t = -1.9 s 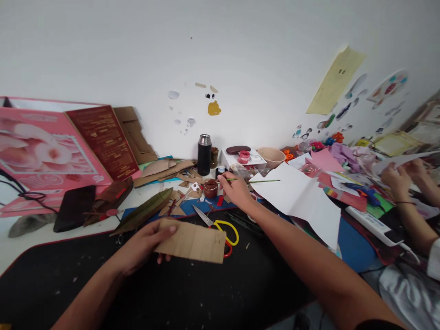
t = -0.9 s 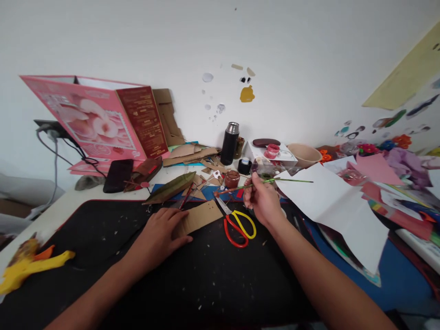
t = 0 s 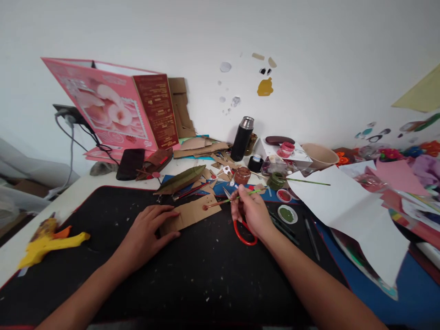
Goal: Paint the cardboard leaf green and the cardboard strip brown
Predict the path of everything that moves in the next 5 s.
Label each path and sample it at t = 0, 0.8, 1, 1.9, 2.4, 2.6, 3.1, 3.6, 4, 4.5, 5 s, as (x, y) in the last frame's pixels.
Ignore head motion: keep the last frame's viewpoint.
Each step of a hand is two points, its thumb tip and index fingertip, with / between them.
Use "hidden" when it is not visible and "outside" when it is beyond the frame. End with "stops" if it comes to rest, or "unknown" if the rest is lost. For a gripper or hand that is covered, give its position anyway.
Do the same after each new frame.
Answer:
light green paintbrush with brown tip: (235, 199) (227, 199) (212, 202) (219, 199) (226, 197) (223, 196) (229, 200) (226, 201) (240, 198) (232, 192) (245, 191)
right hand: (239, 183)/(231, 199) (224, 187)/(223, 200) (207, 190)/(206, 204) (216, 188)/(215, 201) (222, 186)/(222, 199) (221, 185)/(220, 197) (225, 190)/(224, 203) (222, 191)/(221, 204) (237, 187)/(235, 200) (230, 181)/(228, 192) (242, 182)/(237, 194)

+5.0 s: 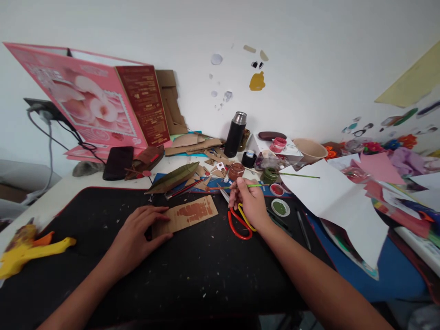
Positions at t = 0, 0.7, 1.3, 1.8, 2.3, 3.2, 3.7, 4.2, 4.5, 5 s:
rectangular cardboard strip: (186, 215) (183, 210) (201, 176) (227, 163) (240, 162) (232, 168) (240, 164) (229, 170) (217, 176) (172, 189)
light green paintbrush with brown tip: (239, 187) (247, 186) (220, 193) (239, 182) (254, 179) (247, 182) (253, 177) (241, 182) (229, 191) (239, 194)
small cardboard scrap: (185, 140) (185, 140) (185, 140) (185, 140) (194, 139) (181, 124) (185, 208) (198, 220) stops
left hand: (171, 232)/(168, 221) (165, 229)/(162, 217) (192, 196)/(178, 180) (177, 158)/(170, 146) (198, 146)/(192, 138) (178, 119)/(173, 122) (182, 226)/(194, 219) (206, 212)/(208, 205) (197, 198)/(198, 201) (149, 194)/(147, 188)
right hand: (236, 177)/(231, 189) (245, 176)/(237, 187) (206, 188)/(206, 195) (227, 176)/(226, 187) (243, 172)/(239, 185) (236, 176)/(235, 188) (241, 174)/(241, 186) (232, 179)/(233, 192) (221, 189)/(224, 201) (235, 182)/(227, 197)

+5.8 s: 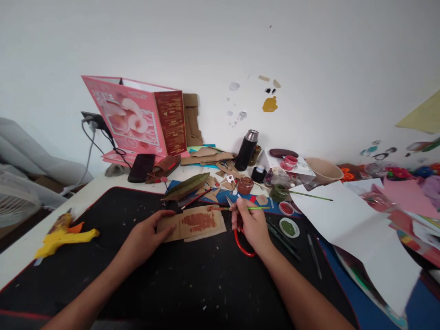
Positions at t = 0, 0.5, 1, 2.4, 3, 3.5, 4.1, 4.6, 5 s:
light green paintbrush with brown tip: (241, 208) (238, 214) (232, 211) (234, 213) (244, 221) (239, 206) (243, 213) (235, 207) (237, 210)
right hand: (238, 197)/(231, 211) (230, 203)/(228, 217) (225, 202)/(223, 215) (227, 203)/(225, 216) (235, 211)/(233, 225) (233, 197)/(231, 209) (237, 203)/(236, 216) (231, 198)/(229, 211) (232, 201)/(229, 214)

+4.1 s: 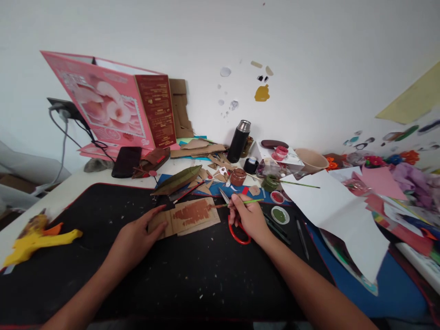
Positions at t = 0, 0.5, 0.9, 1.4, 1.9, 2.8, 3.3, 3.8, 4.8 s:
light green paintbrush with brown tip: (237, 204) (229, 198) (231, 201) (229, 202) (237, 216) (236, 203) (233, 207) (241, 218) (229, 221)
right hand: (231, 194)/(230, 207) (225, 190)/(223, 203) (226, 193)/(223, 206) (223, 194)/(221, 207) (229, 205)/(227, 221) (227, 194)/(226, 208) (227, 197)/(225, 212) (233, 208)/(231, 224) (218, 211)/(217, 230)

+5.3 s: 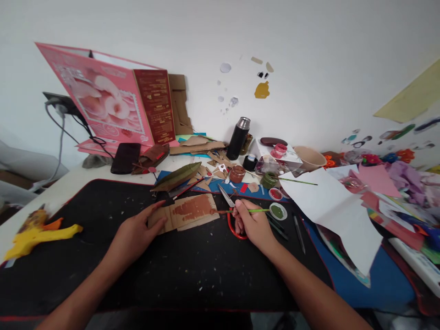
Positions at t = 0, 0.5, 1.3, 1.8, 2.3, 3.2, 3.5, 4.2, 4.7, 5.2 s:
light green paintbrush with brown tip: (243, 211) (225, 214) (230, 210) (230, 209) (236, 209) (228, 216) (222, 214) (215, 213) (229, 210) (226, 209)
right hand: (236, 200)/(234, 216) (219, 202)/(216, 220) (222, 198)/(220, 215) (223, 199)/(220, 214) (227, 199)/(225, 215) (220, 204)/(218, 221) (216, 203)/(215, 221) (206, 202)/(204, 220) (223, 198)/(221, 214) (216, 197)/(215, 213)

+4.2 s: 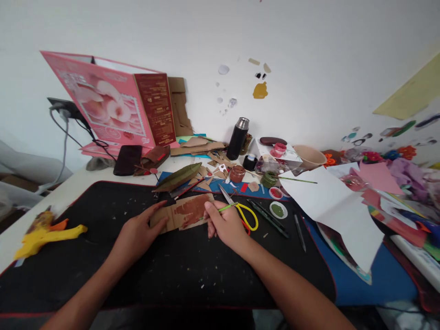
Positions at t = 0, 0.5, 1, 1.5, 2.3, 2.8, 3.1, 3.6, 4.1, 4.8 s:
light green paintbrush with brown tip: (215, 212) (229, 209) (226, 208) (222, 200) (226, 205) (220, 209) (217, 209) (213, 214) (209, 209) (226, 212)
right hand: (207, 201)/(205, 219) (223, 197)/(221, 213) (217, 196)/(216, 212) (216, 190)/(214, 204) (219, 192)/(218, 209) (210, 197)/(209, 214) (210, 198)/(209, 214) (206, 203)/(204, 220) (201, 200)/(199, 215) (217, 202)/(217, 218)

